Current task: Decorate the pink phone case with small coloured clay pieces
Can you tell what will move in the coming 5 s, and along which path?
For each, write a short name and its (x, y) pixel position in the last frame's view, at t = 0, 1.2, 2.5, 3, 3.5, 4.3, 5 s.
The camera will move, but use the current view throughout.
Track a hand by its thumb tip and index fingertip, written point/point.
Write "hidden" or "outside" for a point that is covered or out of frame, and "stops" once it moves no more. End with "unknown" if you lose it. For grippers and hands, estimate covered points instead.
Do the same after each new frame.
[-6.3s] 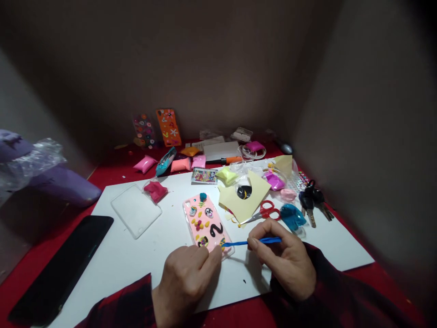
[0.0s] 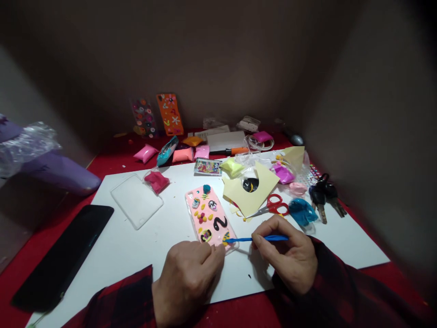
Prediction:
blue clay sculpting tool: (255, 239) (260, 255) (256, 266) (255, 267) (256, 268) (251, 238) (249, 238)
left hand: (219, 257)/(220, 261) (224, 267)/(227, 250) (214, 262)/(225, 249) (216, 264)/(226, 250) (215, 264)/(225, 250) stops
right hand: (254, 233)/(258, 245) (264, 253)/(268, 264) (246, 261)/(235, 262) (245, 262)/(233, 263) (244, 262)/(234, 266) (238, 240)/(232, 242) (237, 240)/(231, 243)

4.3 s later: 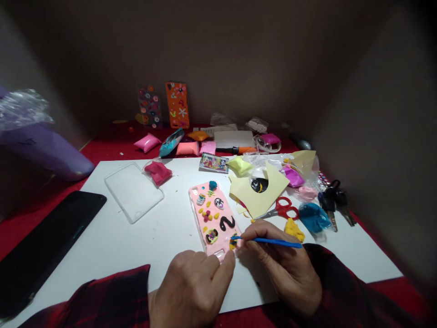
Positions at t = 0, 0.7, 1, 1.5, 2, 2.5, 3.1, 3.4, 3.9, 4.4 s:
blue clay sculpting tool: (265, 241) (263, 240) (264, 240) (263, 238) (263, 238) (264, 241) (262, 224) stops
right hand: (250, 242)/(244, 244) (249, 241)/(242, 245) (249, 242)/(242, 244) (249, 242)/(241, 244) (248, 240)/(241, 246) (248, 243)/(242, 248) (250, 228)/(242, 231) (246, 230)/(238, 241) (245, 232)/(237, 242) (249, 230)/(240, 237)

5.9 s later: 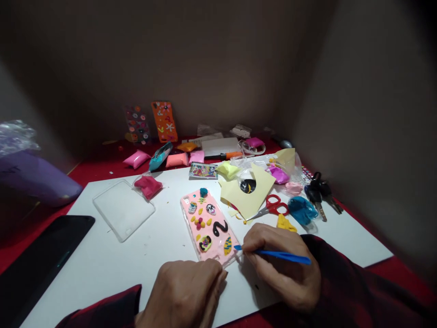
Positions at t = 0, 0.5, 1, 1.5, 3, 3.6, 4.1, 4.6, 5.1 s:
blue clay sculpting tool: (271, 253) (272, 240) (271, 224) (266, 229) (246, 235) stops
tiny teal clay piece: hidden hidden hidden hidden (237, 275) (239, 276) (241, 284) (237, 274) (239, 283)
right hand: (252, 254)/(249, 260) (252, 239)/(247, 246) (269, 217)/(251, 209) (264, 218)/(250, 211) (250, 277)/(237, 285) (243, 271)/(242, 284) (248, 280)/(243, 288) (243, 271)/(239, 279) (240, 275)/(238, 283)

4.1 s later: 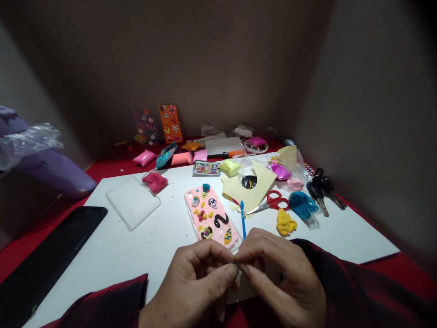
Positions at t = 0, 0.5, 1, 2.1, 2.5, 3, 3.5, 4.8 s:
left hand: (244, 263)/(236, 269) (239, 257)/(231, 261) (240, 265)/(232, 271) (231, 249)/(236, 274) (232, 249)/(233, 284) (231, 251)/(234, 277) (235, 256)/(231, 269) (234, 255)/(233, 258)

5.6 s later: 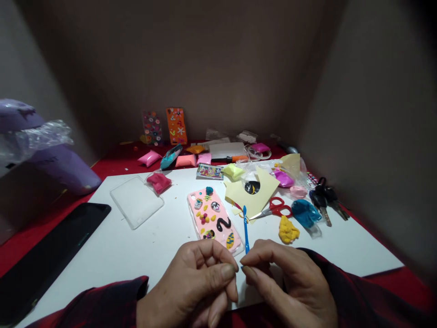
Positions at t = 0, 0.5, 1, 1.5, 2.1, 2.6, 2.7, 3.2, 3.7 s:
left hand: (236, 262)/(236, 272) (227, 248)/(229, 285) (234, 266)/(234, 275) (240, 275)/(234, 279) (238, 261)/(234, 277) (238, 265)/(238, 279) (241, 268)/(238, 277) (240, 269)/(233, 276) (235, 256)/(234, 281)
right hand: (244, 264)/(244, 272) (245, 265)/(247, 273) (245, 267)/(243, 279) (246, 267)/(241, 282) (245, 268)/(240, 278) (244, 272)/(245, 281) (244, 273)/(246, 283) (241, 273)/(246, 286) (244, 268)/(241, 279)

